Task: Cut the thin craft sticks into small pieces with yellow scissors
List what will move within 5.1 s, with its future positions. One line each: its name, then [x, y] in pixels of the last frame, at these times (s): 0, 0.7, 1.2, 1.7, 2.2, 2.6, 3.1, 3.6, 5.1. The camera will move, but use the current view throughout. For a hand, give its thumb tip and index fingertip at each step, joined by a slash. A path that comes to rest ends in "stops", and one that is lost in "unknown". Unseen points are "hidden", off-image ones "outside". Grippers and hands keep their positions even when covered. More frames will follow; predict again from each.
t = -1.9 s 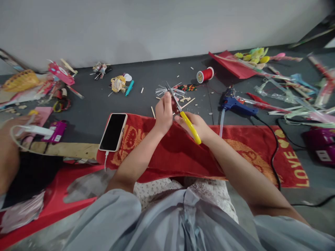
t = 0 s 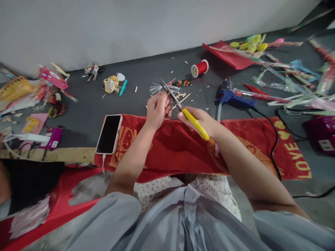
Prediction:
yellow-handled scissors: [185, 112] [182, 110] [189, 102] [191, 102] [193, 102] [190, 106] [189, 106] [189, 109] [183, 112]
left hand: [166, 87]/[164, 107] [170, 90]/[169, 107] [183, 98]/[179, 96] [199, 119]/[188, 94] [206, 127]/[191, 91] [210, 136]/[190, 89] [209, 134]/[189, 91] [209, 140]/[194, 91] [203, 133]/[189, 99]
right hand: [173, 115]/[184, 121] [171, 113]/[178, 124] [175, 104]/[179, 116] unknown

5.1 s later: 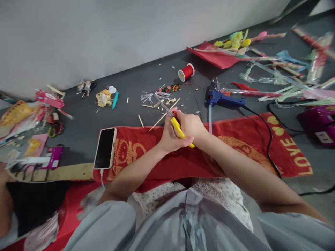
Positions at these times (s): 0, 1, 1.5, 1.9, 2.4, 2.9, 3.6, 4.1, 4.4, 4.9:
yellow-handled scissors: [173, 120] [168, 124] [168, 123] [166, 126] [164, 126] [166, 121] [166, 121] [165, 122] [168, 120] [181, 108]
left hand: [192, 141]/[177, 107] [146, 103]/[165, 110] [144, 105]/[159, 114] [142, 104]/[159, 115] [139, 106]/[157, 114] [141, 100]/[157, 112] [144, 103]/[156, 112] [143, 103]/[155, 113] [135, 102]/[152, 108] [136, 103]/[151, 108]
right hand: [172, 125]/[175, 120] [166, 130]/[170, 132] [165, 132]/[169, 135] [165, 133]/[166, 133] [163, 133]/[166, 134] [165, 131]/[168, 133] [165, 131]/[167, 134] [163, 132]/[168, 140] [160, 130]/[171, 137] [167, 117]/[176, 122]

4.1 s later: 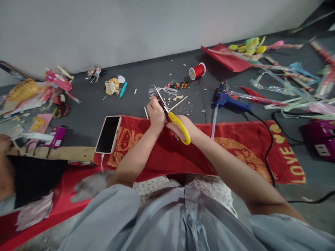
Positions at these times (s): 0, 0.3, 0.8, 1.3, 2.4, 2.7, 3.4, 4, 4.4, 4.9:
yellow-handled scissors: [171, 115] [174, 113] [188, 103] [199, 95] [209, 89] [210, 87] [207, 89] [205, 90] [207, 90] [215, 86]
left hand: [151, 94]/[162, 106] [144, 92]/[160, 101] [144, 93]/[159, 100] [150, 93]/[161, 95] [156, 89]/[172, 101] [155, 89]/[170, 105] [154, 85]/[153, 103] [151, 93]/[153, 98] [151, 94]/[154, 98] [166, 109]/[165, 111]
right hand: [167, 125]/[171, 133] [165, 122]/[175, 130] [174, 111]/[182, 116] [180, 105]/[188, 108] [186, 98]/[197, 99] [191, 93]/[200, 101] [189, 98]/[196, 102] [187, 100]/[195, 105] [187, 103]/[194, 102] [196, 93]/[201, 99]

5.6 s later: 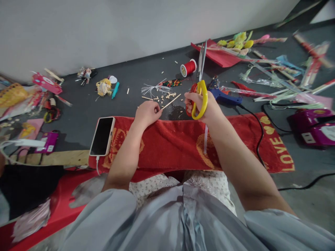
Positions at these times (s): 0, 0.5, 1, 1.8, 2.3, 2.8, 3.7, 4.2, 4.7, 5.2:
yellow-handled scissors: [200, 84] [194, 88] [189, 93] [186, 94] [179, 101] [173, 110] stops
long thin wooden stick: [166, 106] [164, 85] [167, 79] [164, 80] [152, 85] [150, 90] [156, 91] [158, 92] stops
left hand: [161, 111]/[158, 114] [156, 99]/[155, 102] [156, 96]/[154, 100] [151, 95]/[151, 97] [143, 93]/[143, 92] [151, 95]/[151, 94] [156, 97]/[159, 100] stops
right hand: [183, 94]/[189, 97] [180, 92]/[187, 101] [176, 95]/[188, 102] [175, 95]/[190, 102] [172, 103]/[182, 109] [164, 113]/[175, 113] [163, 114]/[175, 113] [163, 112]/[175, 113] [162, 113]/[176, 115] [162, 113]/[176, 116]

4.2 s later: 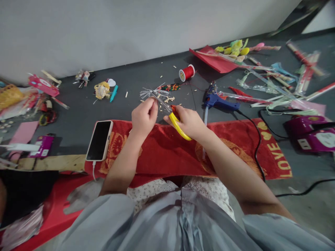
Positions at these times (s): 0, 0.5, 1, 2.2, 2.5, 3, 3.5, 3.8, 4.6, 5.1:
left hand: [156, 102]/[159, 105] [155, 102]/[159, 106] [156, 102]/[158, 107] [157, 103]/[154, 113] [158, 103]/[157, 111] [157, 104]/[156, 111] [157, 103]/[155, 112] [158, 102]/[155, 113] [157, 104]/[157, 112] [158, 104]/[159, 110]

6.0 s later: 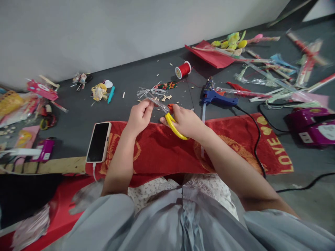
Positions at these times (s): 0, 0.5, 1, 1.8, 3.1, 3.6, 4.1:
yellow-handled scissors: [169, 114] [169, 113] [177, 113] [176, 114] [180, 99] [174, 104] [173, 106]
long thin wooden stick: [151, 100] [154, 100] [151, 121] [151, 121] [140, 92] [133, 93] [130, 97]
left hand: [154, 103]/[155, 111] [153, 102]/[154, 106] [141, 99]/[145, 102] [145, 99]/[148, 105] [163, 110]/[164, 107] [182, 136]/[172, 101] [185, 131]/[168, 102]
right hand: [158, 119]/[170, 115] [159, 115]/[173, 117] [168, 114]/[183, 123] [167, 116]/[182, 123] [169, 100]/[174, 113] [163, 106]/[168, 113] [161, 107]/[166, 114]

